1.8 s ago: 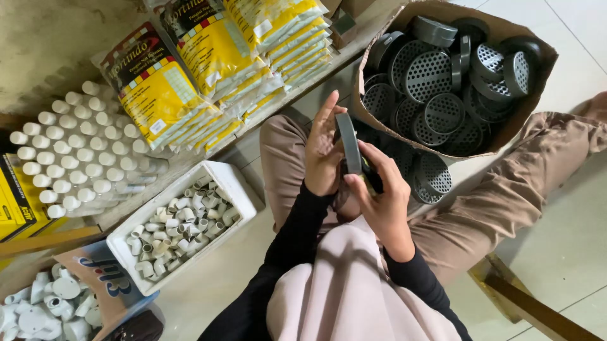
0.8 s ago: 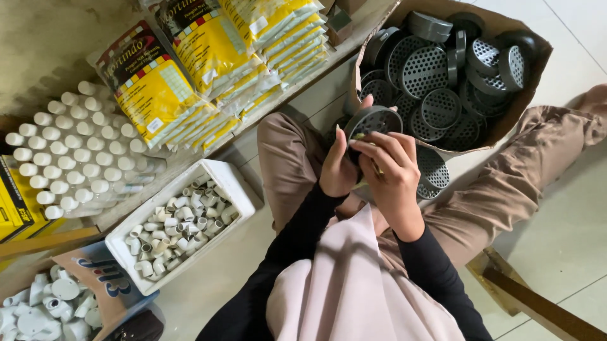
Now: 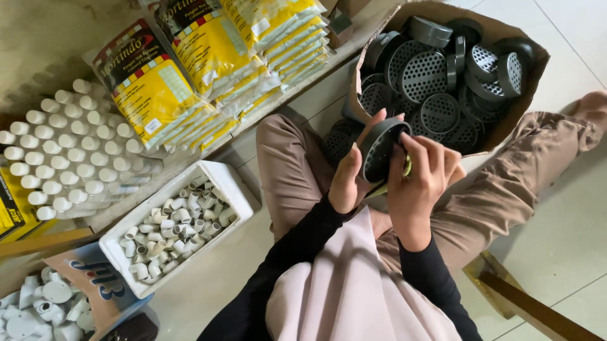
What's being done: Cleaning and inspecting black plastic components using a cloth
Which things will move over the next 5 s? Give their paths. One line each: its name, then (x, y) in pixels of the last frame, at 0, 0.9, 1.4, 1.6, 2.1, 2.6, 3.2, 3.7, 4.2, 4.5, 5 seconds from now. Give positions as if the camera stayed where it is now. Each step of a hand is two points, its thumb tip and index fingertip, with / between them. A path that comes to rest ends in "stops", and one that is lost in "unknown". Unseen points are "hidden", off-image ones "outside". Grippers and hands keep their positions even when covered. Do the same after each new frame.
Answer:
black perforated round drain cover: (384, 150) (370, 142) (365, 141) (363, 141) (358, 137) (369, 137) (369, 143) (390, 148) (386, 131) (372, 148) (362, 145)
green and black cloth: (400, 170) (376, 179) (375, 182) (375, 170) (381, 155) (358, 181) (379, 158) (382, 180) (388, 163) (375, 187) (358, 191)
left hand: (351, 150)/(382, 112) (335, 145)/(363, 104) (318, 134)/(353, 98) (322, 134)/(354, 99) (322, 130)/(347, 96) (330, 127)/(356, 99) (343, 134)/(366, 108) (371, 151)/(363, 121) (362, 160)/(377, 152) (359, 170)/(367, 175) (334, 142)/(336, 132)
right hand: (402, 147)/(403, 135) (382, 157)/(385, 146) (369, 180)/(372, 144) (371, 192)/(355, 164) (376, 148)/(377, 132) (353, 174)/(355, 162) (368, 177)/(371, 156) (409, 185)/(417, 170) (375, 198)/(366, 157) (396, 164)/(401, 117) (382, 177)/(388, 159)

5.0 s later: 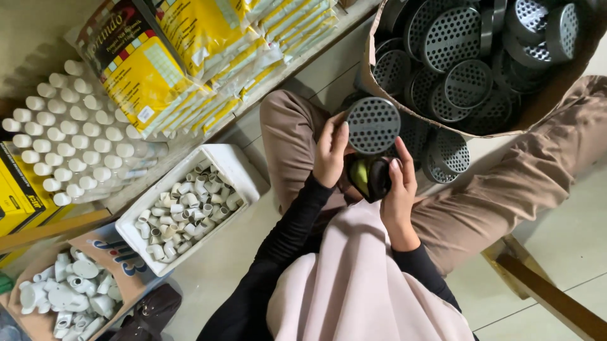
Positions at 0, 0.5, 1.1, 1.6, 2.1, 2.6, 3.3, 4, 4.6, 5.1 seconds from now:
black perforated round drain cover: (468, 83) (468, 83) (468, 83) (462, 85) (438, 113) (396, 168) (373, 152) (370, 147) (418, 154) (408, 143)
green and black cloth: (368, 176) (366, 170) (380, 169) (383, 161) (437, 162) (411, 181) (397, 198) (390, 194) (384, 200) (435, 156)
left hand: (341, 123)/(344, 111) (362, 120)/(357, 114) (436, 90)/(448, 85) (444, 100)/(444, 91) (434, 116)/(440, 101) (373, 182)/(402, 155) (339, 143)/(374, 114) (325, 126)/(368, 113) (385, 159)/(399, 121) (401, 167)/(402, 140)
right hand: (395, 162)/(403, 141) (380, 146)/(390, 132) (394, 180)/(399, 150) (384, 182)/(393, 140) (465, 172)/(487, 156) (435, 183)/(440, 141) (393, 195)/(412, 178) (406, 187)/(400, 179) (443, 151)/(478, 149) (452, 138)/(461, 130)

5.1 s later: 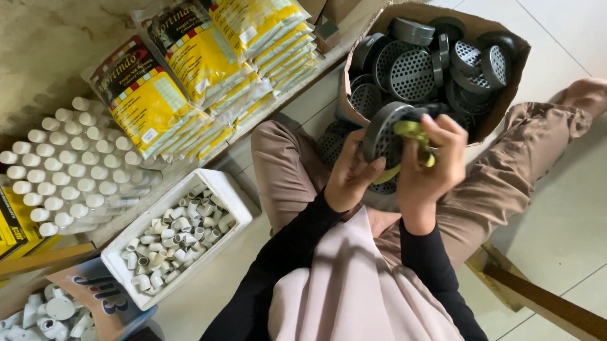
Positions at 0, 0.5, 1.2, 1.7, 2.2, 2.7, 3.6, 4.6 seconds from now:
black perforated round drain cover: (387, 135) (381, 137) (367, 135) (374, 142) (355, 124) (359, 138) (353, 140) (353, 146)
green and black cloth: (410, 142) (362, 138) (388, 145) (400, 122) (383, 157) (370, 161) (339, 159) (361, 192)
left hand: (383, 155)/(381, 131) (373, 158)/(377, 133) (354, 160)/(355, 134) (350, 154)/(354, 123) (320, 130)/(313, 94) (336, 138)/(359, 104) (320, 131)/(347, 99) (335, 144)/(354, 113)
right hand: (421, 128)/(426, 117) (380, 132)/(379, 133) (400, 126)/(398, 125) (408, 123)/(406, 116) (416, 141)/(420, 132) (355, 148)/(355, 147) (344, 168)/(344, 168) (356, 169)/(361, 157)

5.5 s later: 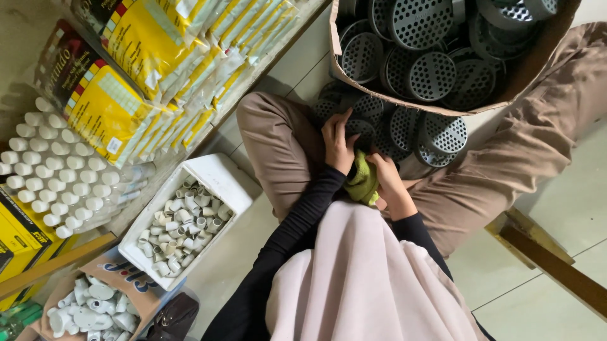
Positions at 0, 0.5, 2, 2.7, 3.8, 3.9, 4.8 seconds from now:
black perforated round drain cover: (432, 76) (432, 76) (437, 146) (419, 174) (391, 172) (381, 178) (364, 155)
green and black cloth: (361, 178) (370, 180) (503, 165) (443, 171) (408, 173) (410, 178) (372, 178)
left hand: (356, 131)/(350, 109) (355, 142)/(351, 115) (435, 157)/(442, 131) (404, 175)/(412, 157) (376, 166)/(399, 130) (368, 170)/(386, 144) (319, 139)/(357, 103)
right hand: (363, 153)/(365, 149) (375, 161)/(369, 152) (535, 193)/(586, 148) (476, 194)/(480, 141) (414, 183)/(434, 159) (423, 192)/(422, 165) (369, 196)/(370, 174)

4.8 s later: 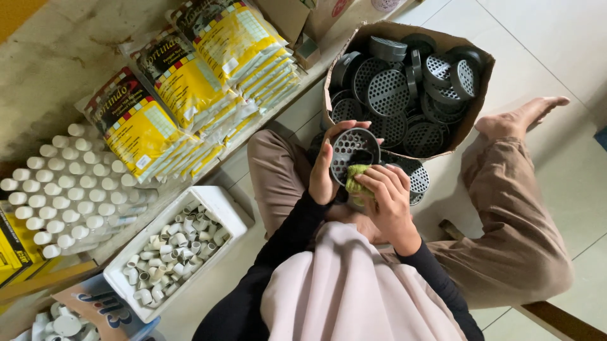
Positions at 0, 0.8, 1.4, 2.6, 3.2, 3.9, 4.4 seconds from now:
black perforated round drain cover: (354, 155) (362, 160) (356, 163) (374, 163) (366, 164) (385, 162) (388, 173)
green and black cloth: (358, 178) (364, 156) (349, 162) (366, 170) (355, 176) (406, 201) (404, 195)
left hand: (322, 146)/(349, 123) (335, 151)/(371, 124) (333, 150)/(368, 128) (355, 144)/(383, 127) (344, 145)/(378, 132) (382, 156)/(377, 143) (393, 178)/(393, 168)
right hand: (357, 191)/(357, 176) (368, 159)/(369, 154) (353, 169)/(346, 166) (369, 181)/(360, 178) (361, 186)/(354, 183) (413, 159)/(424, 148) (425, 135)/(417, 131)

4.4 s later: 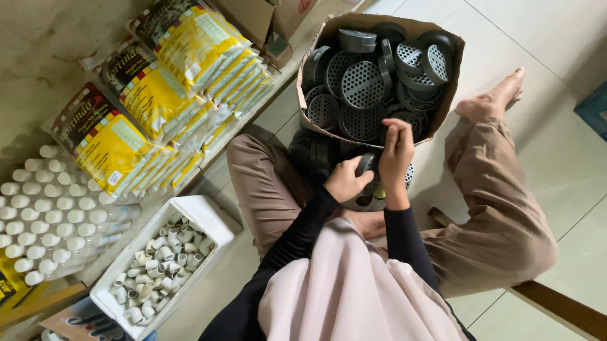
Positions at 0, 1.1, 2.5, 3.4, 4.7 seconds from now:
black perforated round drain cover: (366, 167) (349, 141) (354, 146) (364, 173) (339, 161)
green and black cloth: (380, 188) (355, 141) (356, 149) (369, 159) (368, 167)
left hand: (371, 172)/(371, 161) (325, 153)/(337, 141) (343, 162)/(354, 144) (363, 186)/(368, 181) (306, 142)/(321, 133)
right hand: (395, 125)/(386, 121) (345, 180)/(348, 140) (347, 190)/(348, 153) (383, 181)/(357, 161) (363, 181)/(379, 159)

